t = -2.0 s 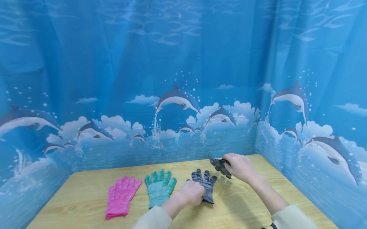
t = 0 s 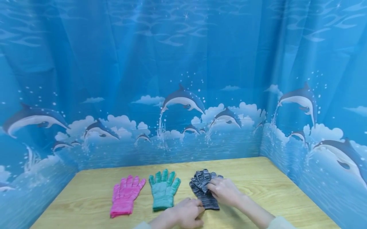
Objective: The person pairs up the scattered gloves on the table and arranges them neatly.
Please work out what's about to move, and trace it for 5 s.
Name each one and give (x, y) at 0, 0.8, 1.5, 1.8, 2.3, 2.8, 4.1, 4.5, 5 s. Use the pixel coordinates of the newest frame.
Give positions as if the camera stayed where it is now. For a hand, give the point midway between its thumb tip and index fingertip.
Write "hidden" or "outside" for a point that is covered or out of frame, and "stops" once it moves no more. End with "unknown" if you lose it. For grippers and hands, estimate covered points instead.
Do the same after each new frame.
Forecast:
black and gray striped glove: (205, 182) (206, 187) (206, 186) (207, 186) (206, 187) stops
left hand: (203, 219) (201, 221) (201, 221) (201, 221) (203, 210) (201, 208) (200, 209) (199, 212) (201, 213)
right hand: (210, 190) (207, 200) (207, 202) (207, 204) (208, 201) (211, 204) (211, 208) (213, 209) (212, 195)

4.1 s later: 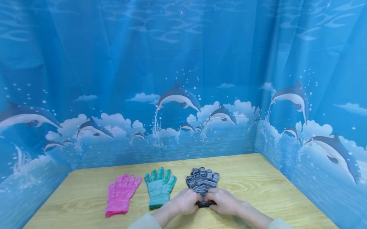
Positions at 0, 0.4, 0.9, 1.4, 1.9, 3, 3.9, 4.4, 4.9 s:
left hand: (196, 207) (196, 209) (197, 210) (199, 212) (201, 213) stops
right hand: (207, 205) (209, 206) (208, 193) (210, 175) (213, 175) (211, 178) (214, 177) (208, 172) (206, 172)

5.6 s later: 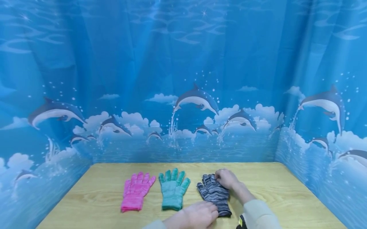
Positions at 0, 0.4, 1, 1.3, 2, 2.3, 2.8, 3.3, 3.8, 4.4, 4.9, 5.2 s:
right hand: (216, 180) (221, 177) (220, 177) (220, 185) (213, 177) (211, 177) (210, 176) (208, 179) (212, 175) (212, 177) (214, 184) (215, 188)

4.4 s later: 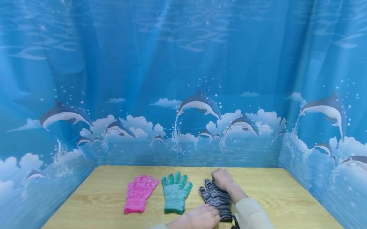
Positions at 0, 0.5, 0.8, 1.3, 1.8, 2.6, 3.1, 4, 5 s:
left hand: (217, 227) (216, 226) (217, 226) (216, 226) (216, 227) (216, 226) (217, 226) (217, 227) (207, 202)
right hand: (214, 180) (216, 187) (217, 191) (213, 185) (206, 181) (206, 186) (206, 185) (203, 182) (223, 189)

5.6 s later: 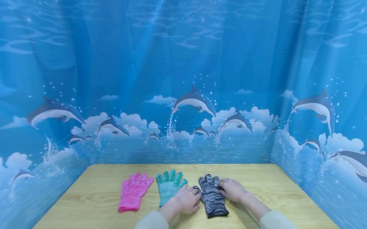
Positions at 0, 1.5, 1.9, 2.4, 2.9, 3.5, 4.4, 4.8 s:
left hand: (201, 202) (209, 196) (207, 197) (211, 197) (212, 198) (213, 214) (211, 217) (211, 217)
right hand: (218, 189) (210, 218) (211, 218) (216, 198) (218, 192) (216, 180) (213, 181) (215, 179)

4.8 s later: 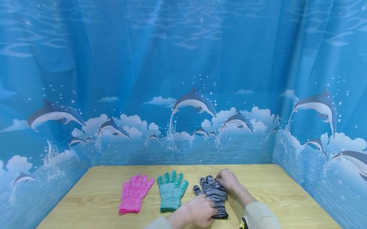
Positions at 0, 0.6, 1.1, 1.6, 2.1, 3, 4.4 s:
right hand: (216, 180) (220, 181) (217, 185) (218, 188) (220, 184) (211, 179) (210, 182)

